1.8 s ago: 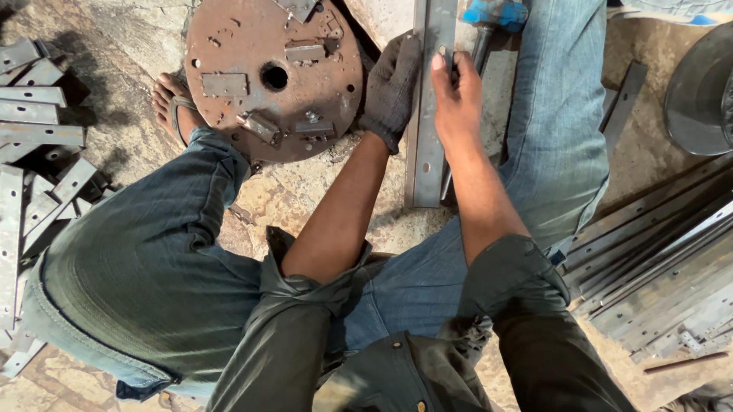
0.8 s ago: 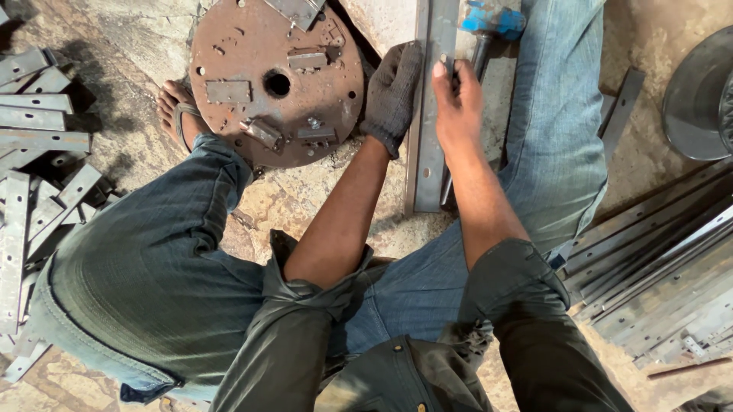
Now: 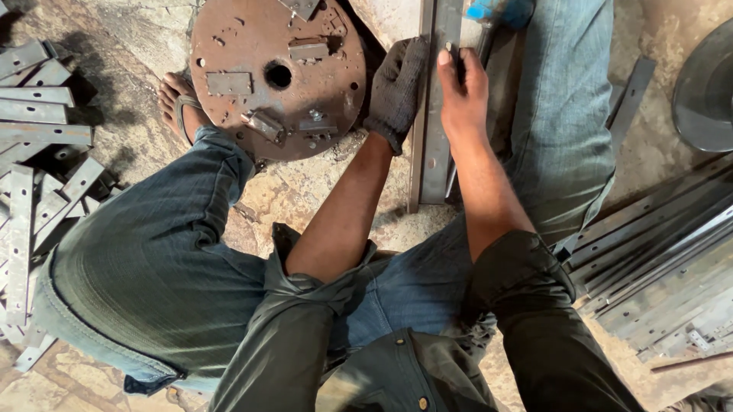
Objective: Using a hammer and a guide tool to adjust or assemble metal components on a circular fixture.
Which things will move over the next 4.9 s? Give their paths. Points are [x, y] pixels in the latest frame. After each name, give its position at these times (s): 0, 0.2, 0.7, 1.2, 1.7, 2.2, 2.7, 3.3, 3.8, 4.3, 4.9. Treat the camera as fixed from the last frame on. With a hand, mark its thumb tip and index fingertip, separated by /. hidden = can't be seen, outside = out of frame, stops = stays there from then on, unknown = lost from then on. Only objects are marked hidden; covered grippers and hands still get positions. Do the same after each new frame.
flat steel strip with holes: [443, 59] [443, 61] [441, 66] [443, 88] [448, 74] [385, 72] [333, 73] [334, 73] [324, 101] [321, 125] [325, 123]
long narrow steel guide bar: [424, 63] [422, 64] [421, 65] [402, 80] [417, 67] [353, 82] stops
blue-headed hammer: [486, 44] [486, 44] [486, 44] [486, 44] [486, 44] [486, 44] [486, 44] [497, 45] [397, 43] [347, 138] [351, 137]
left hand: [419, 51]/[429, 44] [417, 55]/[426, 44] [416, 60]/[425, 63] [412, 71]/[399, 68] [425, 66]/[409, 64] [365, 116]/[374, 137] [346, 152]/[348, 161] [341, 146]/[345, 155] [331, 162]/[338, 171] [328, 187]/[334, 197] [333, 194]/[338, 203]
right hand: [445, 59]/[462, 50] [444, 61]/[458, 51] [439, 67]/[445, 63] [442, 78]/[444, 89] [445, 78]/[449, 87] [379, 86]/[390, 87] [340, 102]/[347, 97] [475, 88]/[502, 82] [393, 89]/[401, 99] [353, 170]/[372, 145] [355, 161]/[367, 149]

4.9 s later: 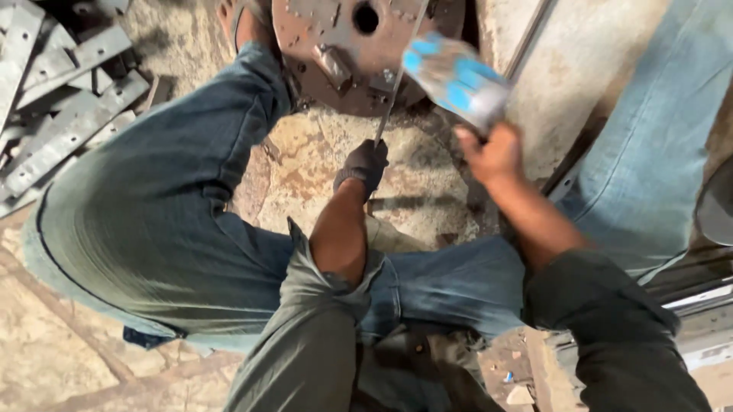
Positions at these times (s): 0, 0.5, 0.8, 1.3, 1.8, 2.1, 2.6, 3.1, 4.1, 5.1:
flat steel strip with holes: [404, 59] [406, 28] [408, 30] [403, 51] [404, 59] [405, 53] [405, 33] [395, 37] [426, 26] [568, 66]
blue-headed hammer: [467, 94] [475, 89] [461, 59] [446, 52] [459, 35] [466, 36] [460, 54] [456, 59] [585, 9] [626, 69]
left hand: [383, 141]/[380, 151] [393, 103]/[389, 117] [394, 100]/[391, 114] [385, 134]/[387, 147] [382, 164]/[379, 181] [384, 163]/[381, 179] [395, 96]/[390, 124] [373, 148]/[372, 154] [385, 133]/[381, 141] [506, 102]/[495, 94]
right hand: [463, 122]/[467, 112] [462, 124]/[470, 111] [457, 117]/[473, 130] [447, 105]/[474, 114] [452, 90]/[472, 105] [465, 82]/[476, 92] [460, 101]/[472, 95] [454, 96]/[466, 106] [548, 61]/[552, 80] [564, 64]/[570, 56]

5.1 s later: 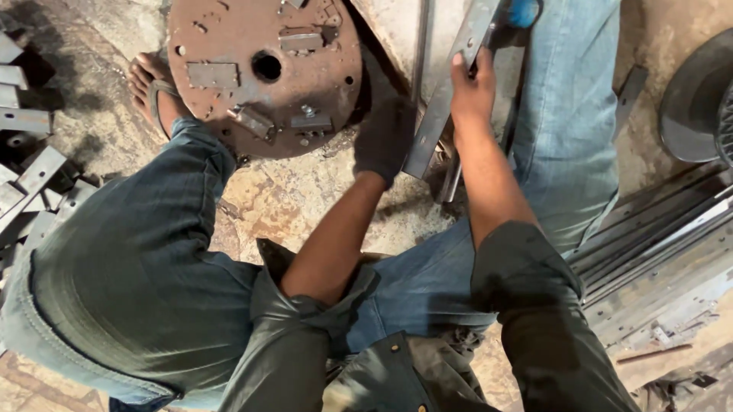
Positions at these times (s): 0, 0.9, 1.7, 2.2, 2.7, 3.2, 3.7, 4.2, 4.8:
flat steel strip with holes: [462, 57] [444, 63] [437, 52] [434, 53] [432, 53] [443, 53] [437, 58] stops
long narrow steel guide bar: [421, 40] [413, 46] [421, 51] [418, 55] [416, 55] [414, 58] [412, 57] [414, 58] [417, 60]
left hand: [413, 107]/[407, 102] [415, 66]/[418, 73] [420, 70]/[422, 65] [421, 72]/[415, 62] [420, 74]/[416, 63] [415, 72]/[422, 71] [412, 74]/[417, 68] [416, 75]/[418, 67] [419, 72]/[420, 68]
right hand: [455, 57]/[461, 48] [442, 66]/[462, 55] [439, 49]/[436, 45] [434, 50]/[432, 45] [434, 49]/[431, 41] [448, 51]/[447, 36] [436, 59]/[446, 39] [432, 60]/[442, 36] [433, 54]/[443, 32]

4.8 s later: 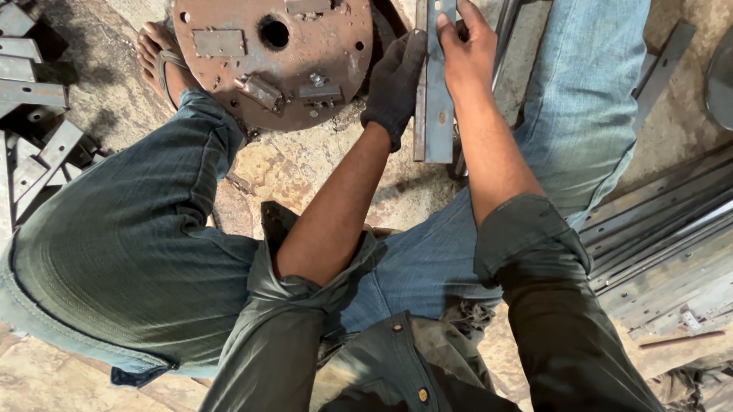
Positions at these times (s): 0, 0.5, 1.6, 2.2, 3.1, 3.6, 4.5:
flat steel strip with holes: [441, 23] [440, 23] [438, 32] [440, 27] [452, 14] outside outside
long narrow steel guide bar: [420, 27] [420, 27] [421, 35] [421, 32] [457, 10] stops
left hand: [420, 40]/[424, 37] [419, 43]/[421, 37] [418, 48]/[420, 39] [421, 50]/[420, 42] [413, 40]/[411, 2] [173, 41]/[159, 52] [192, 86]/[204, 83]
right hand: [439, 20]/outside [440, 22]/outside [439, 19]/[444, 4] [439, 18]/outside [451, 27]/outside outside [347, 26]/[350, 22]

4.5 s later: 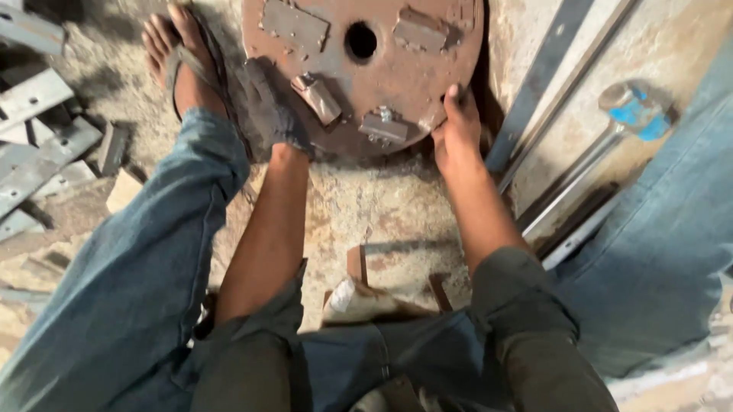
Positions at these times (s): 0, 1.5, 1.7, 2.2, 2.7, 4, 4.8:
flat steel strip with holes: [552, 51] [438, 53] [419, 76] [437, 79] [404, 90] [400, 116] [403, 117]
blue-headed hammer: [607, 140] [607, 140] [607, 140] [607, 140] [606, 138] [441, 153] [500, 165]
rusty circular metal fixture: [361, 42] [369, 60] stops
left hand: [249, 86]/[259, 80] [394, 138]/[411, 160] [388, 147]/[386, 145] [410, 157]/[401, 153] [385, 161]/[377, 170] [372, 202]/[362, 204] [381, 194]/[370, 200]
right hand: [455, 88]/[450, 74] [402, 146]/[409, 145] [427, 146]/[433, 140] [538, 152]/[577, 150] [561, 163]/[593, 172] [450, 195]/[477, 190] [484, 211]/[502, 205]

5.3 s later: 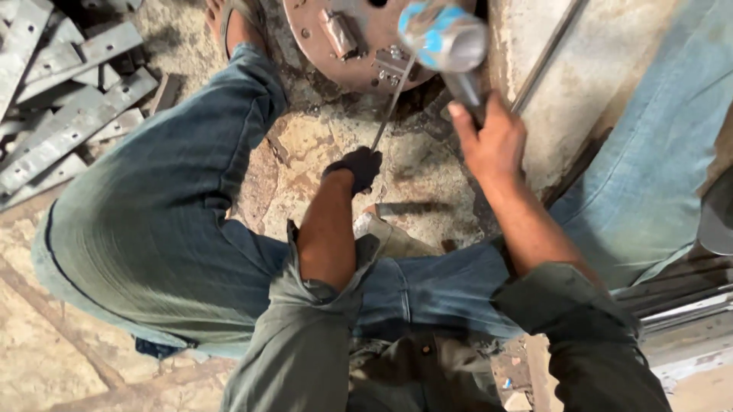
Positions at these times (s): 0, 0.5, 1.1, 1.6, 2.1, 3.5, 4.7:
flat steel strip with holes: [409, 69] [409, 40] [414, 37] [412, 39] [421, 38] [403, 43] [436, 27]
blue-headed hammer: [454, 59] [465, 41] [497, 45] [502, 22] [480, 21] [453, 50] [591, 39]
left hand: [380, 152]/[375, 165] [390, 113]/[390, 130] [383, 119]/[383, 134] [378, 139]/[376, 156] [378, 145]/[378, 159] [382, 123]/[376, 130] [408, 117]/[387, 116]
right hand: [451, 101]/[479, 106] [455, 99]/[475, 108] [473, 96]/[489, 108] [484, 69]/[501, 82] [470, 79]/[485, 87] [449, 103]/[470, 114] [552, 81]/[562, 98]

